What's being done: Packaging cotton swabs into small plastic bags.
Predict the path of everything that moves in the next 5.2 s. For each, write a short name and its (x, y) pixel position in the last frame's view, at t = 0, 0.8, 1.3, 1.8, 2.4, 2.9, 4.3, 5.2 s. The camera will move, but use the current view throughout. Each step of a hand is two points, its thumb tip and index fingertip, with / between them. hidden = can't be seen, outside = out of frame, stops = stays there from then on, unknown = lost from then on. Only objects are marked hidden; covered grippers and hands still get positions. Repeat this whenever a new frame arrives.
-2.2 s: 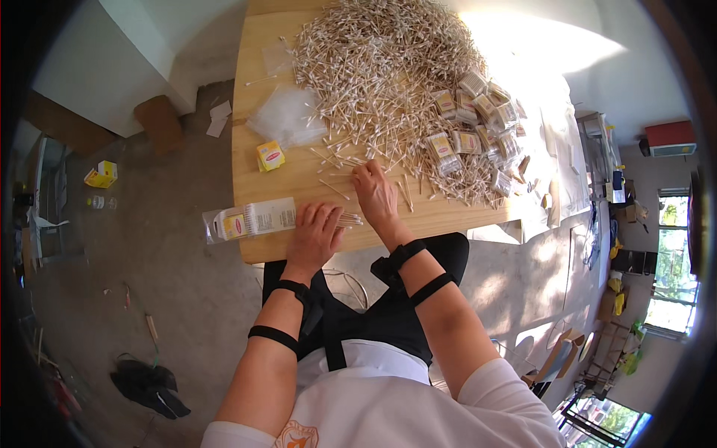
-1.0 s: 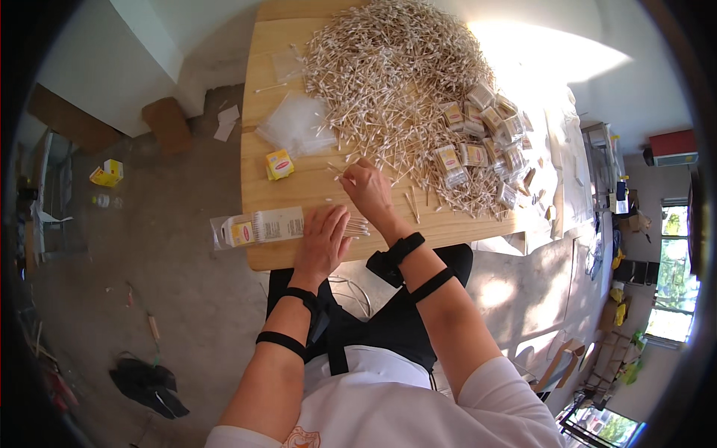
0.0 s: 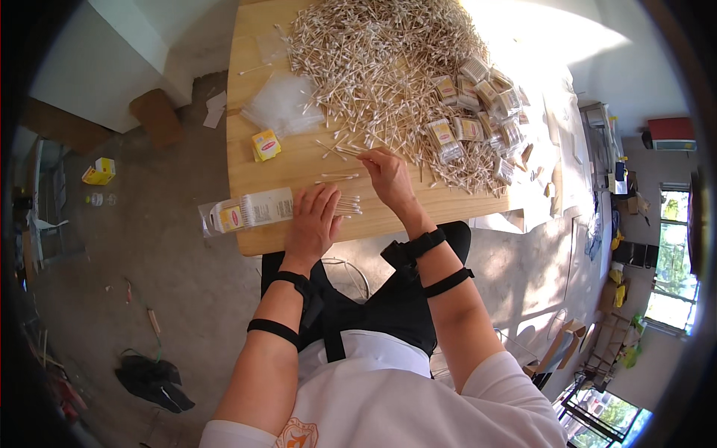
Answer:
left hand: (338, 219)/(337, 192) (338, 219)/(335, 187) (340, 221)/(335, 191) (340, 218)/(334, 190) (343, 219)/(336, 188) (343, 220)/(331, 184) (336, 206)/(312, 162) (324, 186)/(311, 161)
right hand: (363, 161)/(360, 156) (345, 191)/(345, 189) (365, 164)/(368, 161) (329, 161)/(327, 157) (345, 177)/(344, 173) (348, 180)/(347, 177) (368, 194)/(368, 176) (355, 187)/(351, 172)

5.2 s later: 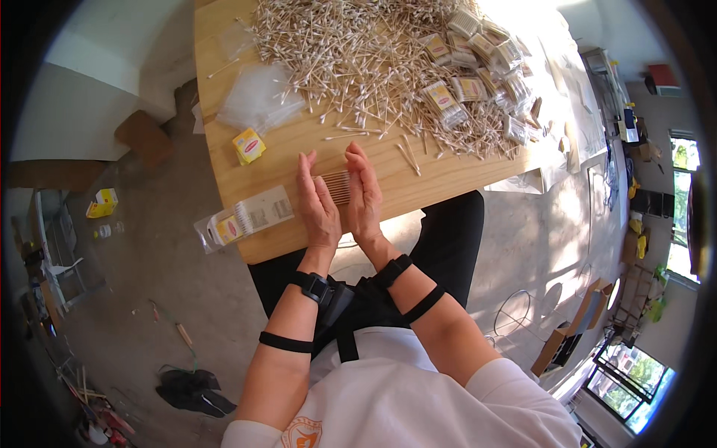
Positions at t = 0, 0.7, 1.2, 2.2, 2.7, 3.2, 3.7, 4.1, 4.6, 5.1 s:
row of cotton swabs: (334, 188) (278, 206) (264, 209) (266, 206) stops
left hand: (319, 177)/(300, 152) (265, 200)/(244, 176) (270, 251)/(242, 224) (266, 259)/(247, 234) (259, 229)/(255, 223) (262, 222)/(258, 221) (260, 222)/(257, 221) (262, 224)/(259, 222) (251, 229)/(247, 226) (261, 223)/(258, 222)
right hand: (354, 171)/(347, 155) (299, 187)/(287, 169) (287, 218)/(274, 189) (292, 218)/(279, 190) unknown

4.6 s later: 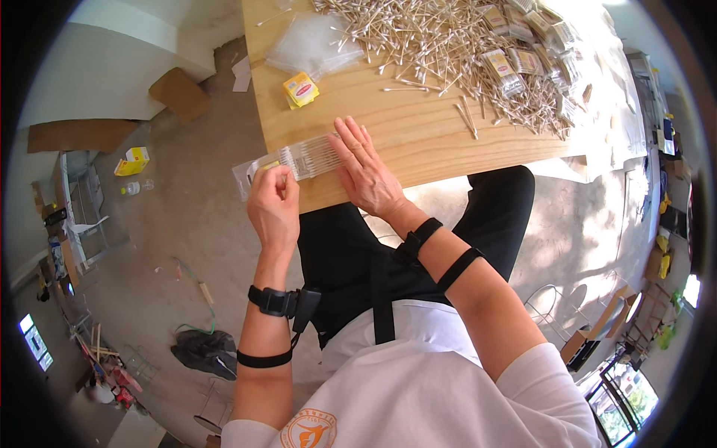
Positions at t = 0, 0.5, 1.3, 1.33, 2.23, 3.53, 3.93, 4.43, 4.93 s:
single cotton swab: hidden hidden hidden hidden outside outside (380, 443) outside (347, 410)
left hand: (294, 178)/(289, 174) (304, 174)/(301, 172) (298, 184)/(291, 186) (299, 189)/(292, 191) (253, 312)/(249, 308) outside (367, 441)/(362, 447) (274, 316)/(265, 309) (283, 365)/(265, 339)
right hand: (340, 169)/(332, 136) (341, 168)/(331, 137) (340, 187)/(335, 142) (339, 190)/(334, 144) outside (401, 433)/outside (383, 440)/outside outside (347, 411)/(339, 413)

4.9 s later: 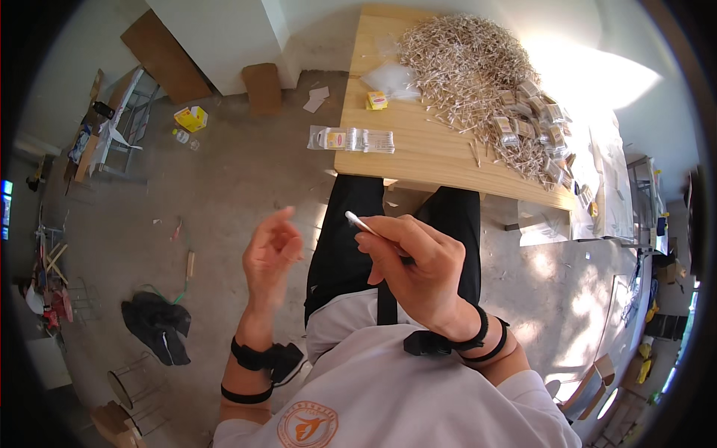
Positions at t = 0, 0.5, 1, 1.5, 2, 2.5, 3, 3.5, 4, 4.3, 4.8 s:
single cotton swab: (366, 228) (373, 216) (376, 185) (379, 160) (387, 153) (384, 154) hidden hidden hidden hidden hidden
left hand: (296, 235)/(292, 209) (363, 211)/(371, 206) (361, 184)/(375, 177) (379, 160)/(384, 160) (383, 155)/(387, 146) (370, 146)/(384, 151) (363, 185)/(363, 181) (362, 169)/(362, 128) (363, 161)/(357, 118) (377, 165)/(377, 122) (374, 166)/(370, 123)
right hand: (362, 240)/(359, 226) (371, 230)/(369, 227) (398, 175)/(373, 218) (388, 170)/(387, 167) (399, 155)/(386, 162) (383, 165)/(388, 149) (388, 173)/(386, 167) (375, 163)/(384, 141) (377, 152)/(390, 128) (407, 142)/(409, 129) (392, 140)/(398, 124)

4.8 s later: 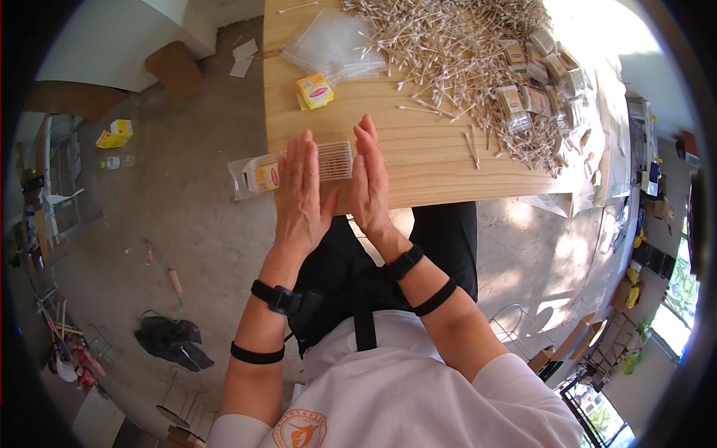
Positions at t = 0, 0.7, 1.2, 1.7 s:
row of cotton swabs: (332, 161) (315, 164) (305, 165) (297, 167)
left hand: (333, 192)/(312, 141) (315, 214)/(280, 153) (312, 215)/(277, 154) (318, 221)/(281, 154)

